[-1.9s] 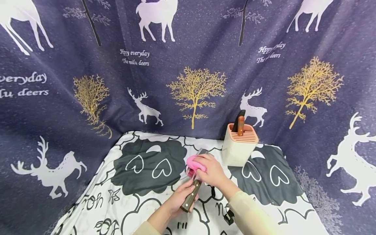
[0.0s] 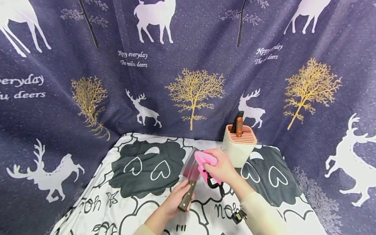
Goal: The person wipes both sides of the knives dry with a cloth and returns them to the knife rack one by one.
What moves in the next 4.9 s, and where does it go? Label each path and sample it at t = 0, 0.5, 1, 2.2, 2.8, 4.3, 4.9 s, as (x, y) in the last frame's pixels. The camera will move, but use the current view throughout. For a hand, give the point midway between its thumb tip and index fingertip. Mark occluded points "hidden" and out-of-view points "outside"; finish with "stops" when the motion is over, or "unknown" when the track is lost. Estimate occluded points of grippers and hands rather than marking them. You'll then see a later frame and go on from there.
cleaver with dark wooden handle: (192, 176) (197, 181) (197, 183) (194, 182) (195, 182) (190, 185) (194, 189)
pink cloth with black trim: (205, 162) (194, 170) (199, 167) (198, 169) (194, 171) (191, 176) (193, 173)
left hand: (190, 183) (198, 187) (197, 189) (193, 189) (194, 186) (188, 191) (194, 194)
right hand: (204, 159) (193, 172) (197, 169) (197, 173) (192, 176) stops

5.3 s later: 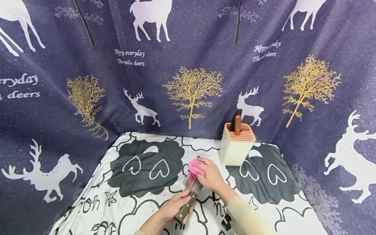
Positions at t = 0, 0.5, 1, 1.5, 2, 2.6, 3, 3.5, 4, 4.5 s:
pink cloth with black trim: (196, 168) (201, 165) (209, 168) (215, 169) (193, 175) (193, 169) (198, 168) (209, 164) (217, 168) (218, 166)
left hand: (193, 195) (192, 198) (191, 202) (188, 197) (193, 193) (194, 190) (195, 196) (195, 202) (192, 201) (191, 203)
right hand: (195, 170) (201, 166) (208, 167) (214, 167) (193, 178) (191, 173) (198, 170) (209, 162) (218, 162) (221, 159)

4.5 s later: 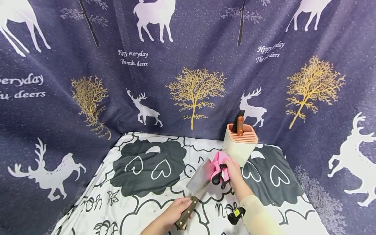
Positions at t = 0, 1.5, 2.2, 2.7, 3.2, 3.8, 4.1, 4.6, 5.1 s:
cleaver with dark wooden handle: (196, 189) (196, 166) (192, 166) (190, 165) (190, 165) (187, 163) (189, 165) (192, 166) (192, 168)
pink cloth with black trim: (220, 167) (198, 174) (196, 178) (193, 184) (190, 189) (201, 197) (201, 179) (195, 180) (192, 186)
left hand: (193, 204) (193, 180) (192, 179) (191, 176) (191, 175) (187, 174) (189, 176) (190, 180) (191, 181)
right hand: (223, 160) (196, 179) (193, 185) (191, 194) (190, 202) (198, 195) (199, 179) (193, 187) (191, 196)

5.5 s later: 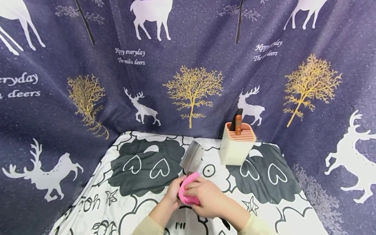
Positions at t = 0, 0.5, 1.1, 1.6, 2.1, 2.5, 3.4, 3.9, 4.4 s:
cleaver with dark wooden handle: (190, 167) (190, 167) (186, 167) (186, 168) (186, 169) (184, 170) (181, 162) (182, 151) (183, 140)
pink cloth with black trim: (188, 189) (187, 197) (219, 196) (246, 185) (244, 186) (243, 185) (245, 186) (245, 185) (251, 190)
left hand: (190, 178) (191, 180) (186, 182) (186, 182) (184, 186) (182, 188) (173, 172) (170, 158) (170, 140)
right hand: (188, 202) (191, 210) (219, 198) (245, 180) (243, 182) (243, 182) (243, 182) (243, 176) (242, 153)

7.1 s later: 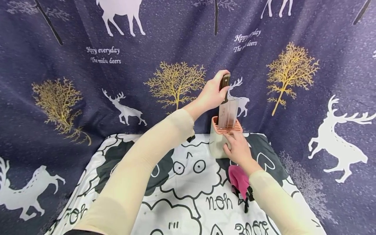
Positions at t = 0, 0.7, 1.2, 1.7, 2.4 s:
cleaver with dark wooden handle: (227, 106) (226, 117) (221, 117) (221, 118) hidden
left hand: (229, 79) (226, 96) (222, 109) (222, 112) unknown

